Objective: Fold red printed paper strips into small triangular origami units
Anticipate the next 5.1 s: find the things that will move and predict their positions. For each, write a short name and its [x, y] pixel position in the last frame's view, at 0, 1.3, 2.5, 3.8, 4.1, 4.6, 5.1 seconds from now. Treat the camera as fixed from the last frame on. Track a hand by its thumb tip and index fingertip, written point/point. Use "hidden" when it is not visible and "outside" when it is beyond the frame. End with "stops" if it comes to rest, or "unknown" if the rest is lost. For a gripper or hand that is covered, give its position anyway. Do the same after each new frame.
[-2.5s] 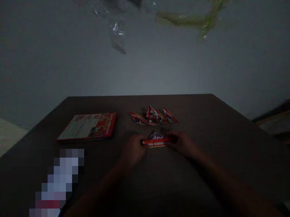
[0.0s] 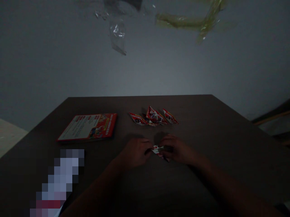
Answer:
red printed folded paper: [157, 149] [157, 147] [157, 142] stops
left hand: [150, 152]/[154, 152] [151, 148]/[154, 138] [155, 149]/[158, 143] [156, 149]/[155, 139] [156, 153]/[158, 146] [156, 148]/[153, 137] [157, 151]/[158, 140]
right hand: [161, 155]/[158, 151] [159, 155]/[154, 145] [161, 146]/[156, 137] [160, 146]/[155, 137] [160, 146]/[156, 137] stops

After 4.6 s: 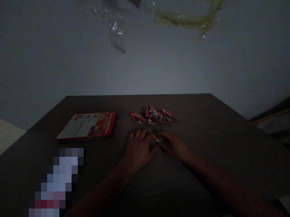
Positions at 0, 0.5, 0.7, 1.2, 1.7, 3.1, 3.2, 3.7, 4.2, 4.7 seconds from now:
red printed folded paper: [156, 139] [157, 139] [159, 141] [159, 147] [156, 140] stops
left hand: [156, 146]/[153, 136] [157, 149]/[157, 139] [161, 153]/[160, 143] [163, 157]/[159, 145] [155, 146]/[151, 142] [153, 149]/[161, 145] stops
right hand: [160, 144]/[155, 135] [160, 144]/[156, 134] [165, 141]/[156, 131] [164, 142]/[155, 131] [174, 139]/[165, 135] [165, 143]/[165, 144] [165, 143]/[165, 143] [164, 142]/[164, 140] [167, 142]/[166, 139] [166, 140]/[165, 140]

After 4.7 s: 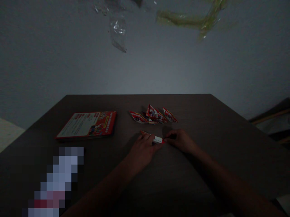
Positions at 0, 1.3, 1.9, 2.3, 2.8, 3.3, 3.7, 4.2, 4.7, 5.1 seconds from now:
red printed folded paper: [155, 139] [155, 140] [153, 140] [152, 139] [151, 139] [152, 140] [151, 135] [152, 135] [154, 136] [154, 138]
left hand: [155, 149]/[163, 145] [154, 149]/[161, 146] [158, 148]/[149, 131] [157, 146]/[147, 129] [158, 148]/[144, 124] [159, 148]/[141, 122] [159, 145]/[137, 122] [161, 147]/[145, 121] [162, 150]/[148, 121] [162, 151]/[149, 122]
right hand: [166, 140]/[165, 139] [165, 143]/[164, 141] [164, 144]/[162, 143] [163, 143]/[162, 142] [162, 147]/[161, 147] [163, 146]/[162, 146] [164, 141]/[164, 140] [161, 147]/[160, 140] [162, 149]/[160, 132] [162, 151]/[160, 128]

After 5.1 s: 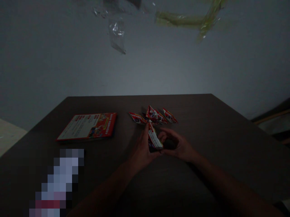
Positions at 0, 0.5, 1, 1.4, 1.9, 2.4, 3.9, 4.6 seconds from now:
red printed folded paper: [154, 139] [155, 142] [157, 146] [158, 147] [157, 145] [159, 144] [158, 145] [158, 147]
left hand: [163, 153]/[149, 123] [160, 156]/[154, 127] [160, 159]/[160, 132] [161, 161]/[163, 136] [162, 160]/[159, 131] [155, 149]/[159, 134] [163, 151]/[164, 148] [162, 148]/[163, 151]
right hand: [162, 153]/[160, 130] [161, 157]/[157, 144] [158, 170]/[153, 145] [159, 176]/[154, 152] [163, 162]/[154, 145] [161, 161]/[157, 144] [165, 144]/[163, 137] [165, 144]/[163, 139]

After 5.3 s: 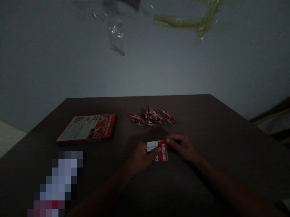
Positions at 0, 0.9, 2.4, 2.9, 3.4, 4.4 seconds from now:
left hand: [161, 149]/[157, 158] [161, 148]/[159, 152] [161, 148]/[161, 142] [161, 150]/[163, 139] [161, 150]/[164, 140] [161, 148]/[164, 146]
right hand: [166, 141]/[162, 143] [164, 146]/[161, 143] [163, 147]/[163, 146] [163, 145]/[164, 145] stops

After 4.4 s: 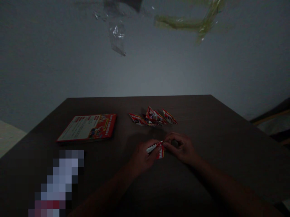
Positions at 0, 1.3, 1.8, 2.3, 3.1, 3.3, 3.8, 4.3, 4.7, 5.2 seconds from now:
red printed folded paper: [156, 149] [156, 156] [157, 160] [158, 157] [160, 146] [161, 146] [153, 146] [152, 143] [154, 147] [155, 149]
left hand: [161, 148]/[164, 146] [162, 152]/[157, 158] [164, 153]/[155, 160] [159, 144]/[157, 155] [154, 152]/[156, 132] [151, 152]/[160, 138] [159, 148]/[160, 146] [162, 148]/[158, 148] [165, 152]/[160, 152] [166, 156]/[160, 155]
right hand: [164, 144]/[166, 146] [164, 149]/[166, 151] [165, 152]/[166, 155] [164, 148]/[169, 153] [168, 137]/[172, 146] [167, 136]/[171, 145] [164, 139]/[167, 149] [163, 148]/[165, 154] stops

